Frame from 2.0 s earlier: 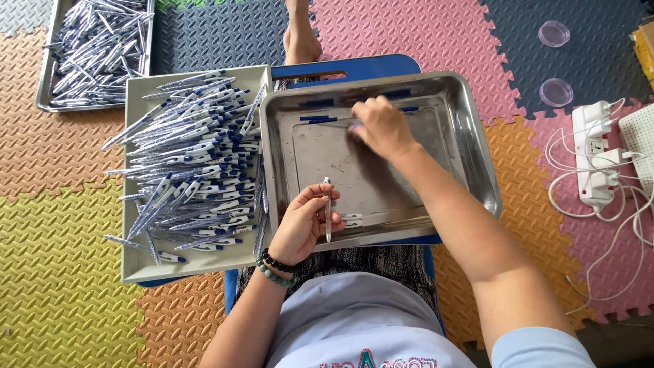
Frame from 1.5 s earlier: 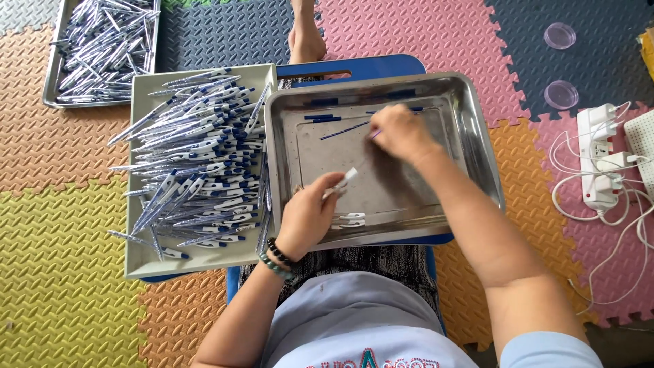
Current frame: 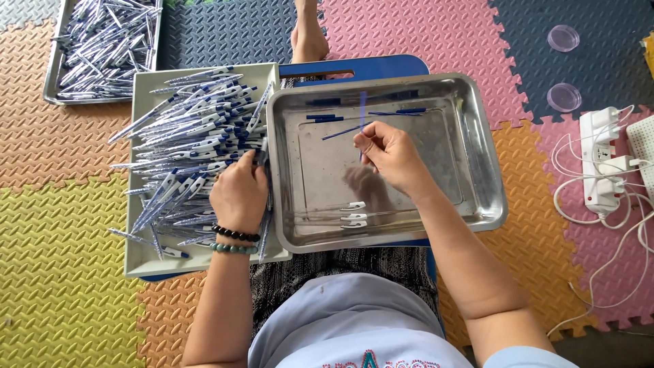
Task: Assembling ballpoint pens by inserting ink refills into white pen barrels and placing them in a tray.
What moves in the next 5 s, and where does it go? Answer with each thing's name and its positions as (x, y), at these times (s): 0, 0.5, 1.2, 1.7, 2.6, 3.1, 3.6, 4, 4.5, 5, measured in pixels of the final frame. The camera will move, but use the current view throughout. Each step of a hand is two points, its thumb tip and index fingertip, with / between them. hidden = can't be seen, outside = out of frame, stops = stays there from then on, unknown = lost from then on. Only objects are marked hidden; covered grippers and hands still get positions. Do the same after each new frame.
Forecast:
clear pen with white clip: hidden (329, 172) (336, 175) (336, 175) (337, 176) (337, 176) (336, 176) (337, 176) (339, 177) (352, 188)
blue ink refill: (363, 127) (374, 148) (373, 169) (372, 169) (366, 180) (369, 180) (366, 181) (371, 180) (366, 191) (392, 146)
left hand: (260, 171)/(253, 155) (328, 179)/(327, 154) (339, 177)/(335, 156) (341, 178)/(337, 158) (342, 179)/(337, 158) (342, 179)/(338, 158) (341, 178)/(336, 159) (341, 179)/(337, 158) (345, 180)/(337, 157) (355, 192)/(353, 167)
right hand: (355, 136)/(356, 145) (344, 155)/(353, 152) (342, 166)/(357, 165) (342, 167)/(356, 168) (339, 171)/(351, 174) (339, 172)/(352, 175) (337, 174)/(348, 177) (341, 175)/(354, 174) (341, 174)/(351, 179) (351, 139)/(357, 152)

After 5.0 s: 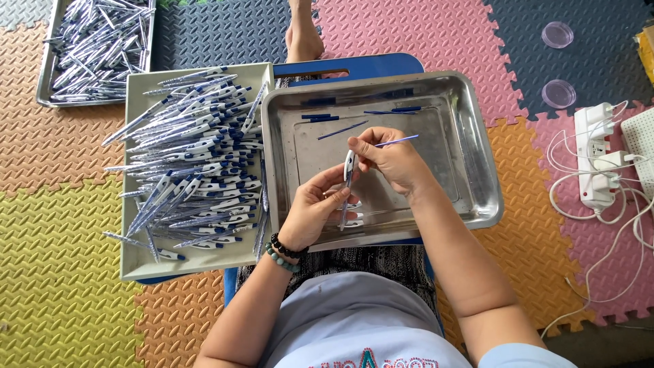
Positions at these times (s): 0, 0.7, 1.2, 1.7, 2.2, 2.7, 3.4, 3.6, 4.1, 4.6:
clear pen with white clip: (347, 186) (348, 189) (345, 188) (344, 188) (337, 191) (341, 199) (332, 189) (331, 180) (325, 199) (331, 202)
blue ink refill: (386, 143) (389, 134) (388, 129) (385, 132) (388, 114) (376, 123) (367, 133) (378, 142) (424, 99) (381, 111)
dark blue pen plunger: hidden hidden hidden (352, 142) (347, 124) (338, 123) stops
left hand: (351, 190)/(348, 166) (352, 191)/(351, 167) (349, 190)/(347, 166) (349, 189)/(348, 166) (336, 183)/(337, 165) (342, 190)/(349, 176) (330, 181)/(336, 168) (335, 186)/(328, 160) (321, 205)/(336, 198) (322, 209)/(337, 201)
right hand: (346, 138)/(352, 150) (355, 130)/(357, 141) (348, 134)/(356, 143) (350, 132)/(345, 135) (360, 109)/(363, 109) (345, 135)/(350, 144) (360, 143)/(366, 137) (374, 165)/(385, 156) (429, 101)/(428, 92) (384, 114)/(385, 108)

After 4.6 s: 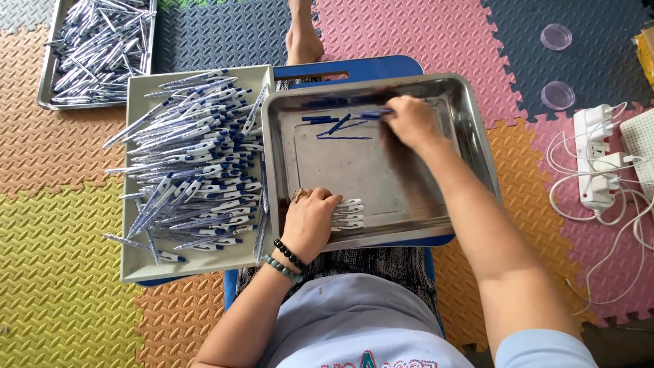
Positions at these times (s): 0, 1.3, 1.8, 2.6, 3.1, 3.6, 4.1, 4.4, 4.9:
clear pen with white clip: hidden hidden hidden (272, 171) (332, 175) (334, 165) stops
blue ink refill: (382, 112) (415, 110) (415, 111) (365, 115) (367, 122) (361, 146) (365, 158) (364, 161) (363, 163)
left hand: (325, 210)/(339, 203) (223, 193)/(222, 186) (267, 189)/(259, 179) (282, 203)/(271, 157) (337, 172)/(338, 155) (343, 166)/(334, 137) stops
right hand: (386, 116)/(387, 109) (409, 122)/(416, 116) (407, 124)/(411, 118) (365, 122)/(366, 113) (362, 123)/(349, 142) (335, 154)/(344, 149) (337, 158)/(345, 155) (334, 159)/(342, 156) (334, 162)/(341, 161)

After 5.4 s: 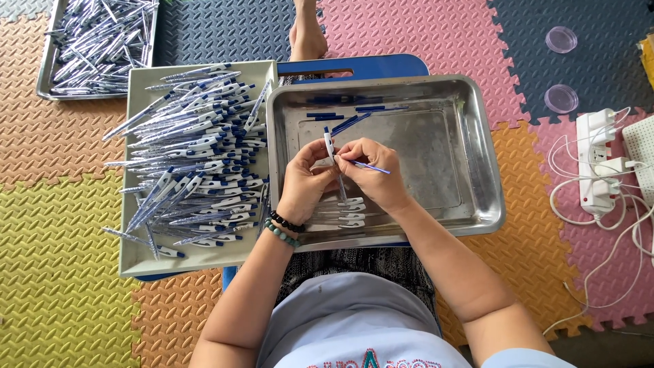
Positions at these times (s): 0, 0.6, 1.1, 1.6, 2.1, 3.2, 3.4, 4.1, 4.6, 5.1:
clear pen with white clip: (334, 165) (334, 163) (337, 165) (350, 184) stops
blue ink refill: (364, 165) (367, 169) (375, 165) (378, 178) (383, 175) (388, 173) (387, 173) (386, 174) (386, 170) (388, 168)
left hand: (345, 163)/(332, 140) (345, 163)/(333, 139) (348, 166)/(338, 141) (358, 179)/(354, 154) stops
right hand: (336, 160)/(343, 161) (337, 164)/(345, 164) (338, 157)/(349, 159) (355, 135)/(359, 148) (355, 135)/(358, 145) (352, 136)/(360, 147) (352, 135)/(362, 146) (350, 138)/(361, 145) (357, 135)/(351, 138) (352, 129)/(351, 134)

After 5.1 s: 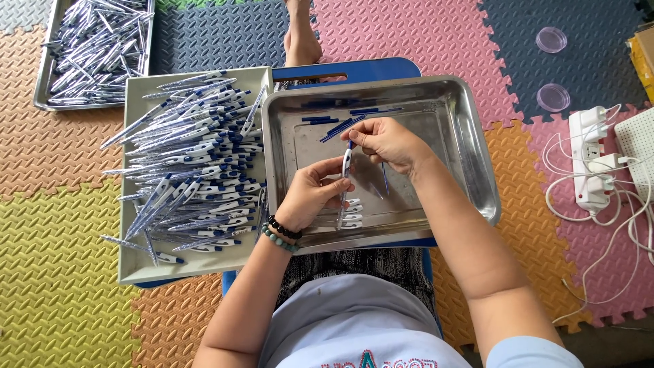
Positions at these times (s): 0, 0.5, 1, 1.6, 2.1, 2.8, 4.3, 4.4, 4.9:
clear pen with white clip: (344, 185) (342, 184) (341, 185) (336, 189) (334, 181) (339, 196) (324, 195) (329, 197) (331, 198)
blue ink refill: (383, 169) (384, 166) (380, 166) (381, 153) (390, 170) hidden hidden hidden hidden
blue ink refill: hidden hidden hidden hidden (335, 153) (361, 126) (350, 135) stops
dark blue pen plunger: hidden hidden (346, 139) (341, 121) (336, 125) stops
left hand: (350, 181)/(347, 158) (350, 179)/(344, 157) (348, 178)/(344, 157) (339, 173)/(339, 150) (333, 170)/(331, 162) (344, 184)/(348, 181) (323, 199)/(336, 190) (322, 199)/(340, 192) (323, 202)/(340, 195)
right hand: (347, 130)/(346, 136) (342, 133)/(341, 136) (345, 135)/(337, 131) (347, 106)/(348, 108) (341, 138)/(336, 137) (355, 123)/(359, 114) (365, 128)/(369, 123) (378, 113)/(380, 113) (388, 106)/(389, 107)

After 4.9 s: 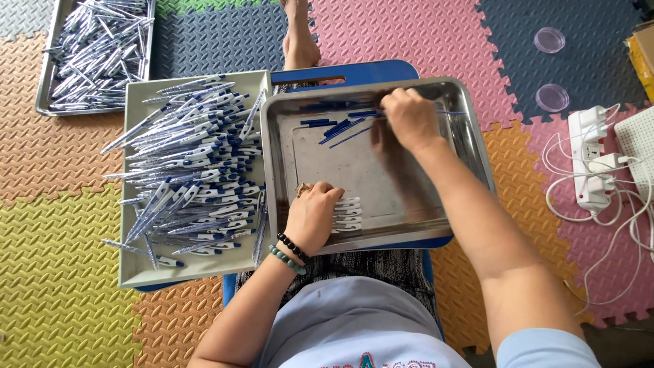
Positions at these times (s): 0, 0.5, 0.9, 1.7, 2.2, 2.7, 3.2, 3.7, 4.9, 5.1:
left hand: (324, 206)/(341, 198) (324, 200)/(337, 197) (322, 199)/(333, 197) (317, 204)/(329, 198) (323, 195)/(328, 185) (305, 147)/(311, 138) (294, 126)/(299, 118) (266, 141)/(268, 131) (250, 144)/(244, 138) (251, 141)/(247, 137)
right hand: (388, 109)/(389, 110) (345, 115)/(345, 119) (339, 125)/(341, 117) (368, 111)/(373, 112) (357, 117)/(359, 110) (361, 116)/(361, 116) (426, 111)/(435, 107) (397, 101)/(405, 94) (350, 163)/(352, 154) (355, 159)/(354, 159)

